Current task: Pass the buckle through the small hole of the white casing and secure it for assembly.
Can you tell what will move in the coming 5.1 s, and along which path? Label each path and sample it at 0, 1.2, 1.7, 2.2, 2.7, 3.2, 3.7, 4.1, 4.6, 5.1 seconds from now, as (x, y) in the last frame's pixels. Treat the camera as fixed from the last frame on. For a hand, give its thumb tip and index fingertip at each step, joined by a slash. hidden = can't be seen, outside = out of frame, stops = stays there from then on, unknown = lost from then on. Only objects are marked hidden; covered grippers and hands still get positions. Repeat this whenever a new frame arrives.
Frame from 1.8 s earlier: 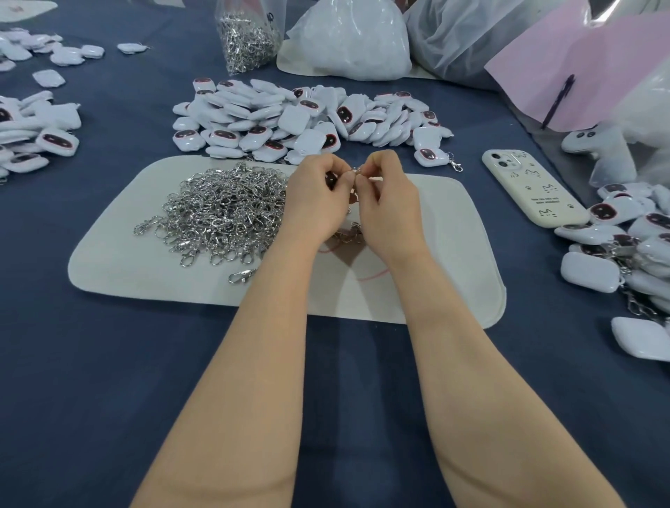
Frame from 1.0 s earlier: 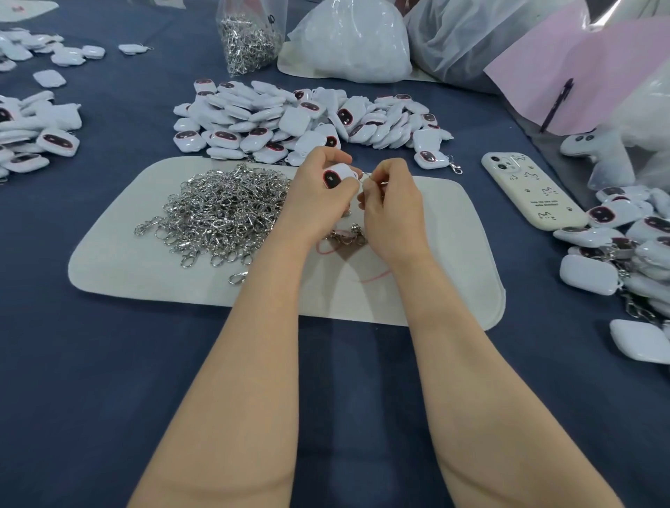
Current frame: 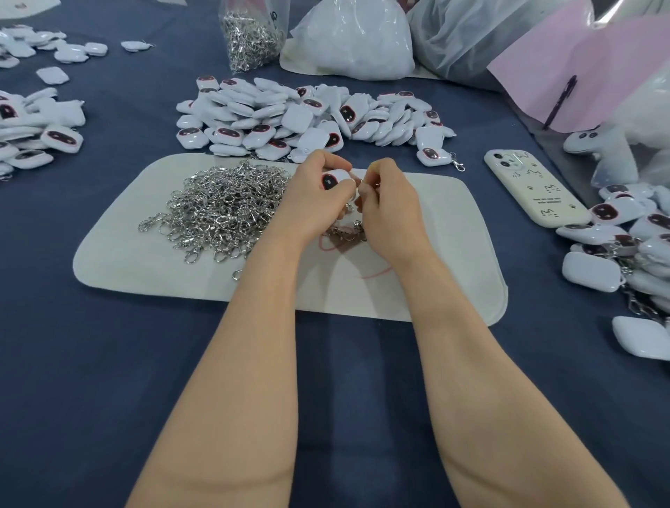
white casing with dark face: (335, 179) (333, 170) (330, 166) (328, 157) (329, 158) (331, 168) (342, 172) (347, 178) (343, 181) (341, 181)
silver metal buckle: (355, 198) (364, 183) (364, 181) (360, 186) (359, 186) (358, 194) (373, 193) (371, 194) stops
left hand: (347, 186)/(350, 168) (361, 175)/(361, 173) (353, 174)/(352, 176) (351, 171)/(352, 174) (350, 172)/(351, 174) (347, 174)/(349, 176) (352, 172)/(348, 146) (358, 182)/(360, 161) (356, 184)/(353, 164) (358, 176)/(365, 174)
right hand: (371, 189)/(366, 186) (371, 176)/(371, 168) (378, 172)/(377, 164) (366, 182)/(367, 173) (366, 182)/(365, 173) (360, 183)/(366, 179) (379, 178)/(379, 172) (376, 180)/(373, 174) (369, 184)/(368, 178) (371, 178)/(371, 171)

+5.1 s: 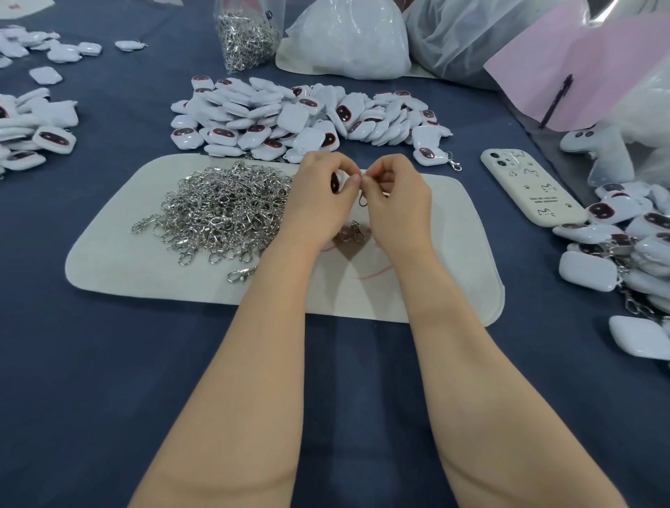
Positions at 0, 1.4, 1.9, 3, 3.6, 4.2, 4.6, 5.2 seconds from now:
white casing with dark face: (337, 181) (337, 174) (332, 169) (335, 178) (333, 165) (330, 177) (335, 180) (335, 181)
silver metal buckle: (362, 193) (356, 181) (364, 192) (358, 188) (363, 186) (354, 179) stops
left hand: (354, 176)/(360, 174) (342, 168)/(345, 167) (341, 165)/(349, 147) (343, 180)/(344, 165) (356, 181)/(358, 179) (344, 173)/(348, 171) (350, 173)/(354, 171) (349, 171)/(354, 173)
right hand: (366, 178)/(367, 171) (359, 178)/(362, 174) (369, 176)/(373, 174) (367, 187)/(362, 184) (369, 179)/(371, 174) (357, 175)/(361, 171) (362, 173)/(366, 170) (365, 172)/(367, 165)

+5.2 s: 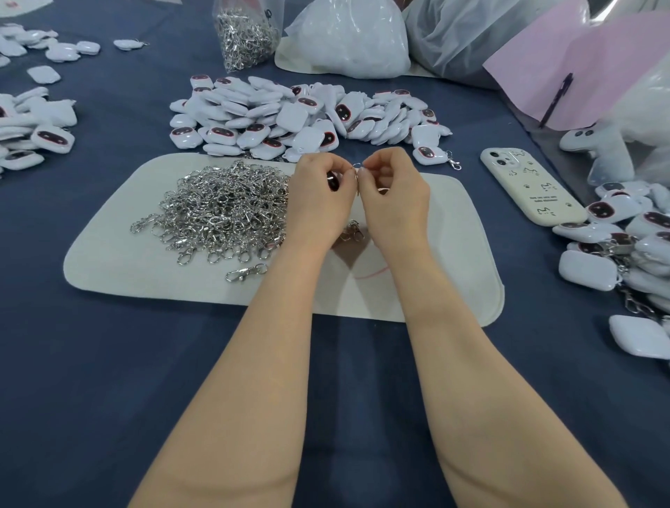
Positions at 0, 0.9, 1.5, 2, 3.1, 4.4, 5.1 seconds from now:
right hand: (364, 171)/(366, 164) (364, 178)/(362, 173) (358, 181)/(356, 173) (356, 172)/(359, 171) (364, 176)/(363, 168) (368, 178)/(364, 179) (365, 183)/(362, 181)

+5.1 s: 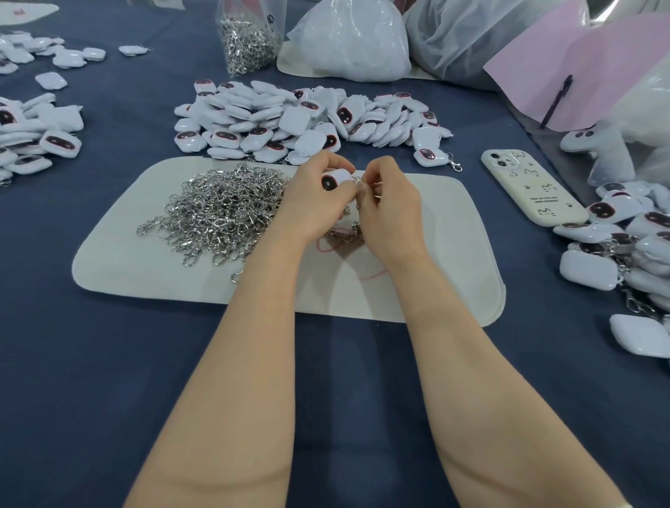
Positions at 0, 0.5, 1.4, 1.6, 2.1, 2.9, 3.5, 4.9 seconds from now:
white casing with dark face: (335, 179) (331, 182) (346, 172) (339, 166) (344, 175) (339, 175) (340, 157) (340, 161)
silver metal buckle: (358, 181) (350, 185) (369, 172) (362, 175) (365, 160) (356, 158) (356, 184) (363, 176)
left hand: (349, 186)/(354, 169) (341, 189)/(347, 174) (348, 168)/(349, 155) (343, 163)/(347, 146) (344, 167)/(341, 169) (342, 166)/(350, 166) (349, 148)/(349, 137) (345, 152)/(347, 141)
right hand: (367, 185)/(364, 183) (364, 197)/(353, 194) (381, 168)/(370, 169) (371, 173)/(361, 172) (374, 163)/(369, 151) (363, 161)/(357, 154) (375, 169)/(367, 174) (375, 169)/(368, 174)

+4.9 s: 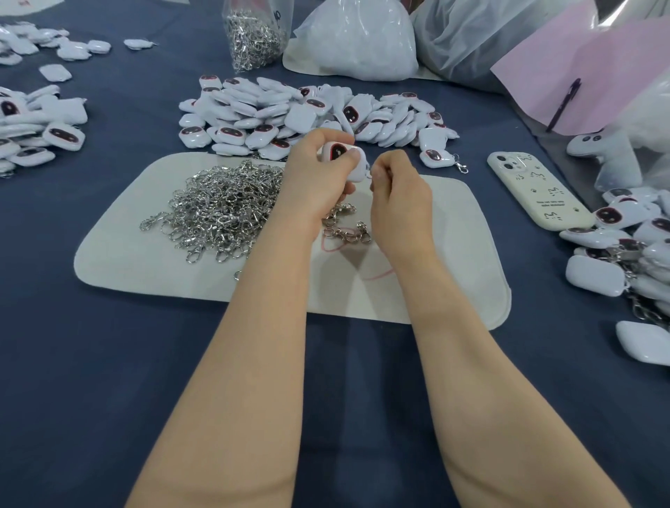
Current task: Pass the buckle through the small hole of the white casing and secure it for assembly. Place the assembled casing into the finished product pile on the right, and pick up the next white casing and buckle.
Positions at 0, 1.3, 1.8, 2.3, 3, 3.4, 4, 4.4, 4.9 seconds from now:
white casing with dark face: (344, 160) (615, 236) (632, 269) stops
white casing with dark face: (315, 140) (315, 140) (315, 140) (325, 136) (338, 130) (354, 143) (313, 167) (334, 164) (350, 194)
silver metal buckle: hidden (350, 233) (350, 233) (350, 233) (350, 233) (350, 233) (348, 222) (384, 180) (386, 179)
left hand: (353, 152)/(355, 141) outside/(653, 227) (599, 186)/(601, 189) (323, 120)/(327, 122) (321, 121)/(324, 118) (359, 152)/(365, 151) (311, 160)/(310, 154) (338, 152)/(334, 159) (355, 173)/(352, 176)
right hand: (382, 169)/(374, 174) outside (668, 210)/(655, 188) (349, 147)/(344, 131) (330, 144)/(338, 118) (374, 165)/(366, 128) (354, 218)/(346, 214) (390, 171)/(394, 169) (388, 174)/(386, 156)

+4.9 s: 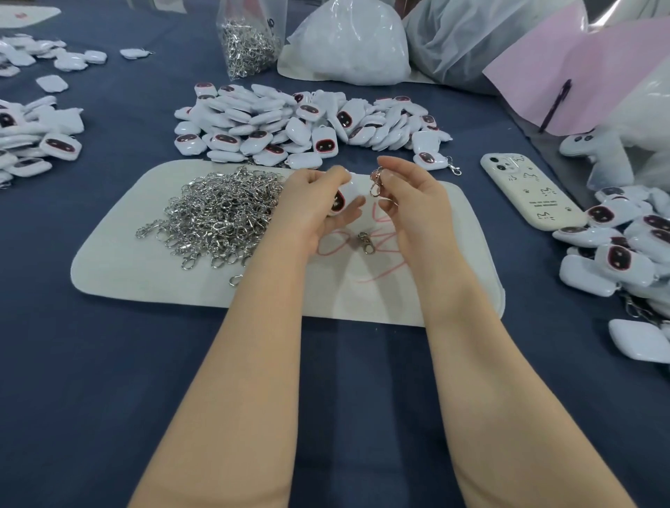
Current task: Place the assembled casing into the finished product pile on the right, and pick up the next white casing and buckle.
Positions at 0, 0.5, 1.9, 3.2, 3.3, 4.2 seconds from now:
white casing with dark face: (343, 198) (339, 185) (341, 183) (343, 186) (343, 187) (337, 185)
silver metal buckle: (377, 183) (373, 178) (361, 177) (358, 185) stops
left hand: (348, 177)/(345, 180) (363, 174)/(372, 178) (353, 177)/(355, 178) (345, 177)/(347, 176) (345, 177)/(348, 176) (354, 175)/(359, 175)
right hand: (381, 178)/(377, 159) (377, 173)/(374, 158) (367, 182)/(371, 172) (362, 187)/(365, 181) (363, 187)/(365, 181) (366, 178)/(367, 175)

